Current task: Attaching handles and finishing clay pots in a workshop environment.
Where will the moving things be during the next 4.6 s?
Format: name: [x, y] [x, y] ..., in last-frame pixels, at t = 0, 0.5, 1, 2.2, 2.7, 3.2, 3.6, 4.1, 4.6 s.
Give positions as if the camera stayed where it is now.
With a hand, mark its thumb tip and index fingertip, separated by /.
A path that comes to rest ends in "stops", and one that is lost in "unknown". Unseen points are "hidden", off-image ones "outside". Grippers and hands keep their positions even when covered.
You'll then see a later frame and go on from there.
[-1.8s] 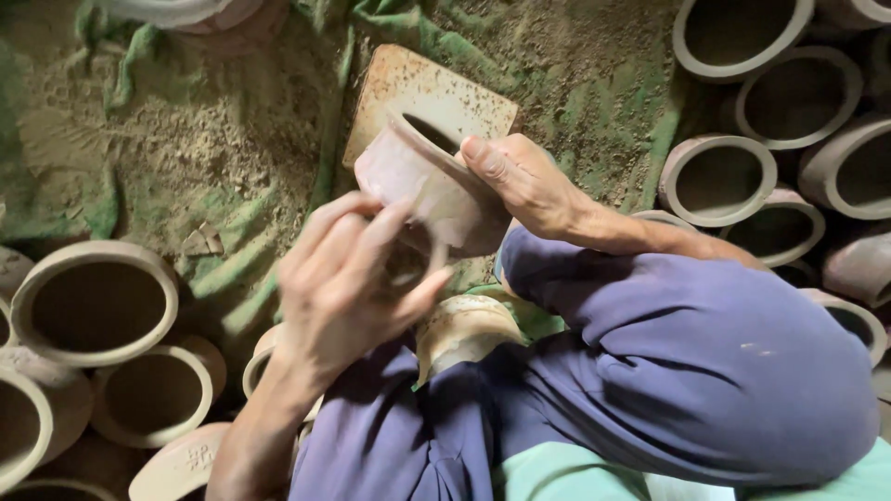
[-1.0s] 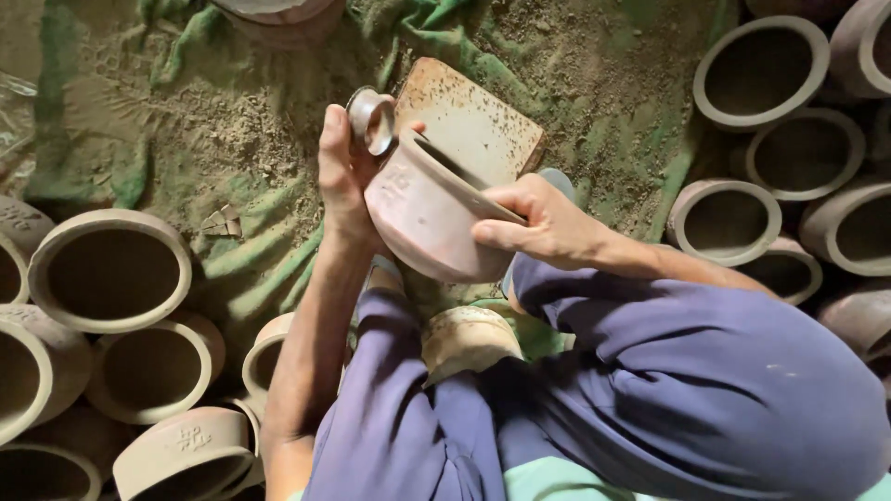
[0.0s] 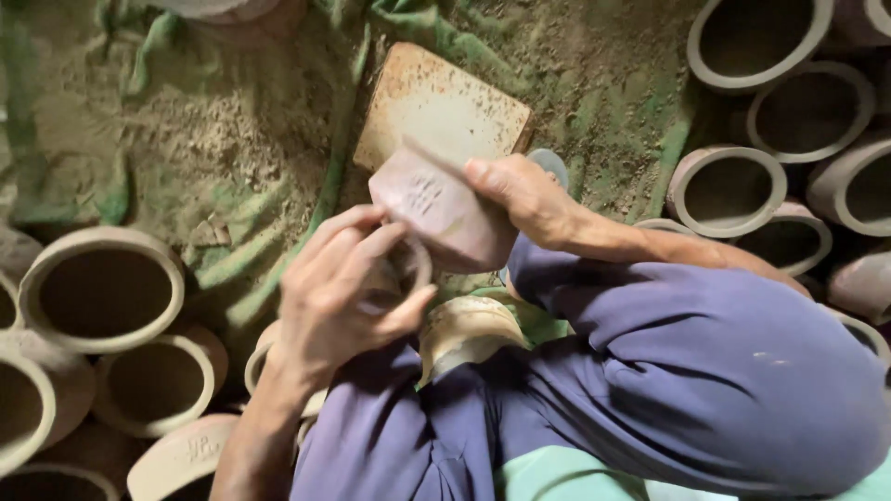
pinkish clay pot with embossed mark: [444, 206] [437, 192] [421, 209] [434, 189] [426, 196] [418, 205] [432, 199] [425, 188] [427, 192]
metal ring scraper: [395, 269] [411, 247] [347, 130] [441, 227] [363, 219] [348, 119] [380, 230] [429, 216] [418, 224]
left hand: [426, 287]/[398, 228] [446, 257]/[408, 195] [298, 128]/[354, 125] [477, 250]/[446, 184] [398, 240]/[349, 165] [307, 109]/[370, 105] [421, 205]/[368, 140] [472, 224]/[416, 168] [458, 230]/[395, 169]
right hand: [476, 169]/[478, 207] [480, 162]/[487, 198] [483, 235]/[484, 234] [469, 158]/[439, 192] [476, 181]/[472, 211] [460, 204]/[491, 224] [464, 163]/[486, 205] [463, 165]/[471, 207] [468, 163]/[485, 204]

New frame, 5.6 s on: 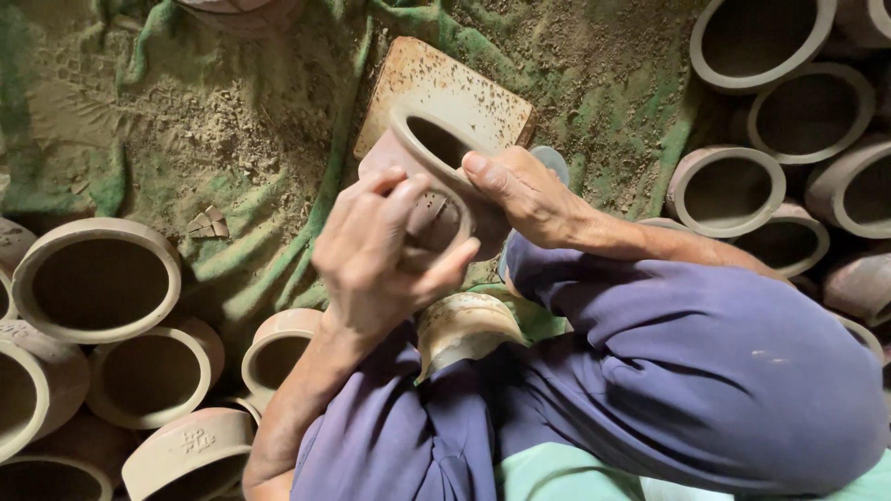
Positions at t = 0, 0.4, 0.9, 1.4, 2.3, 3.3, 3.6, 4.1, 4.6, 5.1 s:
pinkish clay pot with embossed mark: [434, 181] [431, 172] [441, 168] [442, 166] [443, 176] [446, 188] [457, 172] [546, 95] [595, 235] [340, 357]
metal ring scraper: [432, 227] [437, 208] [393, 271] [418, 231] [464, 234] [415, 240] [400, 260] [166, 383] outside [143, 417]
left hand: [467, 229]/[414, 176] [475, 224]/[427, 164] [424, 272]/[387, 221] [452, 242]/[413, 184] [497, 244]/[463, 182] [460, 245]/[404, 189] [434, 264]/[389, 216] [165, 438]/[123, 311] outside [82, 458]/[159, 383]
right hand: [478, 160]/[486, 206] [478, 156]/[497, 203] [483, 149]/[505, 190] [485, 145]/[510, 189] [488, 133]/[497, 186] [505, 124]/[476, 166] [524, 98]/[476, 123] [639, 138]/[652, 57] [733, 275]/[694, 193] [488, 353]/[444, 315]

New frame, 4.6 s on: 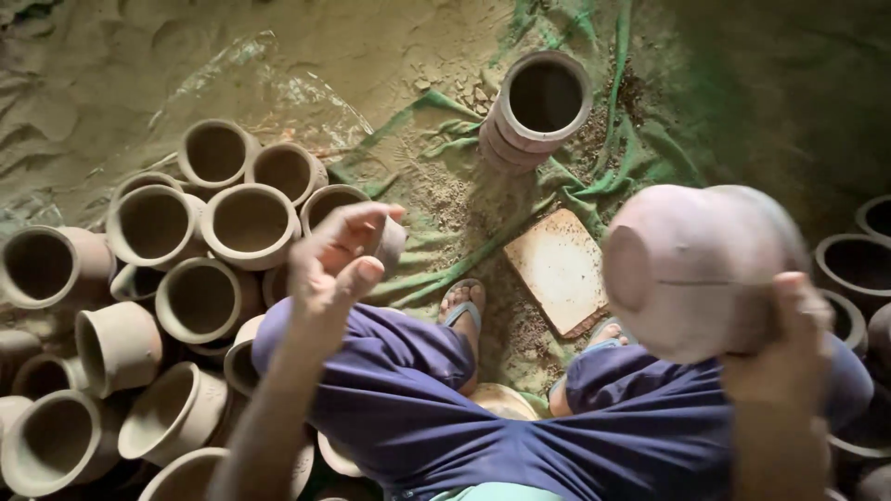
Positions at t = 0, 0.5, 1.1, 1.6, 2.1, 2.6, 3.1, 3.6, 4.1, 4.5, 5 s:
pinkish clay pot with embossed mark: [700, 271] [546, 264] [571, 276] [559, 280] [554, 287] [559, 292] [564, 292] [566, 288] [566, 288] [572, 288] [552, 291]
metal ring scraper: [381, 246] [445, 238] [472, 226] [514, 317] [549, 315] [568, 317] [580, 336] [537, 359] [553, 356] [542, 281] [468, 246]
left hand: [385, 269]/[397, 215] [413, 234]/[468, 228] [435, 220]/[479, 217] [536, 346]/[495, 256] [571, 339]/[557, 271] [586, 342]/[576, 270] [599, 363]/[593, 291] [559, 397]/[529, 314] [580, 397]/[551, 324] [573, 317]/[538, 248] [435, 234]/[479, 231]
right hand: [769, 297]/[756, 273] [620, 301]/[601, 282] [639, 297]/[607, 268] [631, 299]/[598, 269] [630, 308]/[597, 277] [641, 305]/[601, 274] [652, 295]/[603, 264] [658, 290]/[625, 267] [652, 293]/[613, 263] [656, 312]/[615, 275] [619, 334]/[591, 299]

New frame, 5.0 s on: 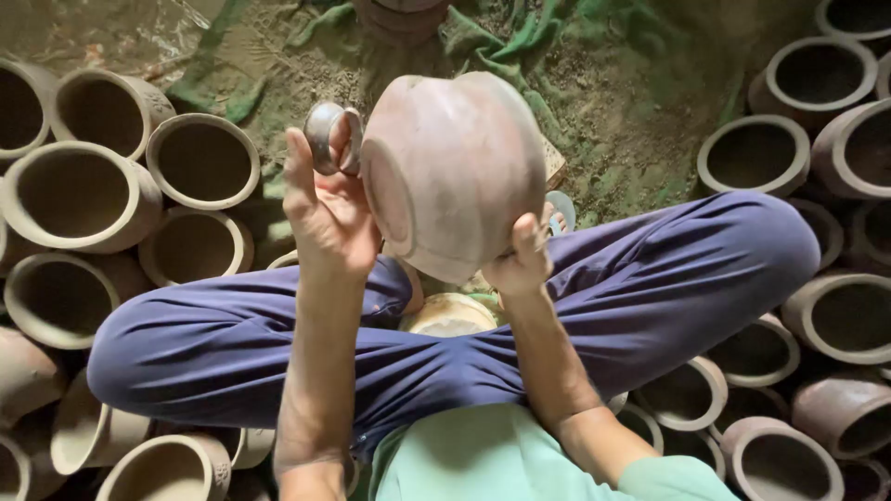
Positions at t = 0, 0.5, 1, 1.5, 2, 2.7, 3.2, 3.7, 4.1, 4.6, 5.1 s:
pinkish clay pot with embossed mark: [454, 174] [461, 176] [474, 162] [474, 174] [473, 164] [478, 165] [454, 176] [473, 172] [478, 165] [485, 173] [447, 178]
metal ring scraper: [334, 139] [368, 107] [441, 255] [382, 116] [416, 190] [467, 209] [332, 141] [376, 162] [447, 264] [387, 128] [324, 130]
left hand: [280, 131]/[345, 117] [330, 128]/[364, 89] [487, 292]/[416, 213] [396, 142]/[366, 81] [455, 215]/[383, 124] [492, 245]/[443, 152] [277, 142]/[351, 119] [366, 188]/[370, 115] [490, 303]/[426, 224] [406, 166]/[371, 101] [264, 135]/[331, 114]
right hand: [538, 206]/[505, 175] [551, 160]/[505, 141] [572, 176]/[520, 146] [559, 205]/[521, 170] [562, 171]/[518, 144] [562, 173]/[510, 145] [518, 237]/[520, 204] [568, 157]/[526, 143] [577, 177]/[519, 152] [568, 213]/[527, 183] [508, 238]/[507, 214]

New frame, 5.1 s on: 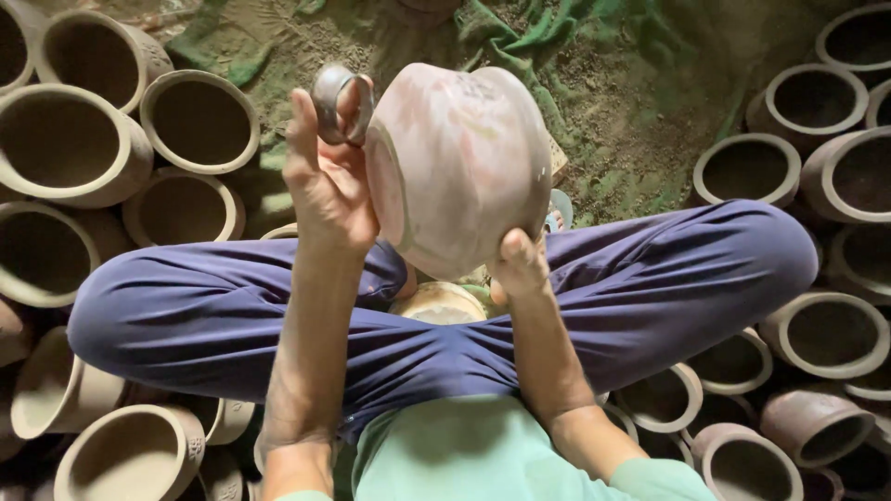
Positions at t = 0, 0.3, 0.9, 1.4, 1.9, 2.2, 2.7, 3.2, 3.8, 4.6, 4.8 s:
pinkish clay pot with embossed mark: [458, 168] [464, 181] [488, 161] [483, 173] [483, 168] [464, 190] [488, 166] [480, 168] [497, 169] [489, 173] [491, 185]
metal ring scraper: [343, 106] [395, 81] [468, 247] [401, 109] [355, 129] [363, 105] [459, 259] [353, 101] [376, 156] [365, 229] [406, 226]
left hand: [282, 103]/[351, 90] [347, 86]/[386, 47] [506, 287]/[454, 206] [425, 141]/[394, 73] [295, 128]/[362, 116] [289, 94]/[372, 79] [487, 289]/[444, 217] [341, 108]/[364, 76] [333, 151]/[397, 148] [412, 255]/[367, 184] [427, 255]/[376, 174]
right hand: [509, 235]/[508, 212] [556, 167]/[511, 148] [581, 174]/[531, 143] [573, 202]/[533, 170] [549, 236]/[533, 179] [547, 184]/[509, 158] [586, 170]/[535, 141] [585, 167]/[541, 140] [560, 182]/[525, 143] [563, 175]/[527, 160] [557, 165]/[504, 150]

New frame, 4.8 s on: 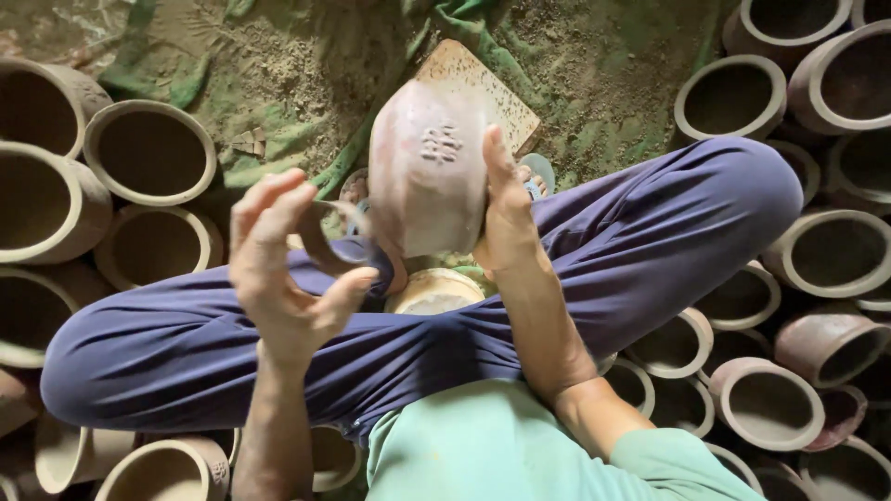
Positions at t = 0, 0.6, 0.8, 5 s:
pinkish clay pot with embossed mark: [434, 167] [413, 175] [400, 170] [664, 449]
metal ring scraper: [336, 237] [372, 203] [303, 192] [702, 148]
left hand: [362, 264]/[292, 187] [421, 229]/[370, 166] [348, 218]/[271, 144] [724, 139]/[705, 132]
right hand: [498, 134]/[443, 126] [465, 137]/[417, 136] [462, 150]/[439, 147] [698, 455]/[696, 438]

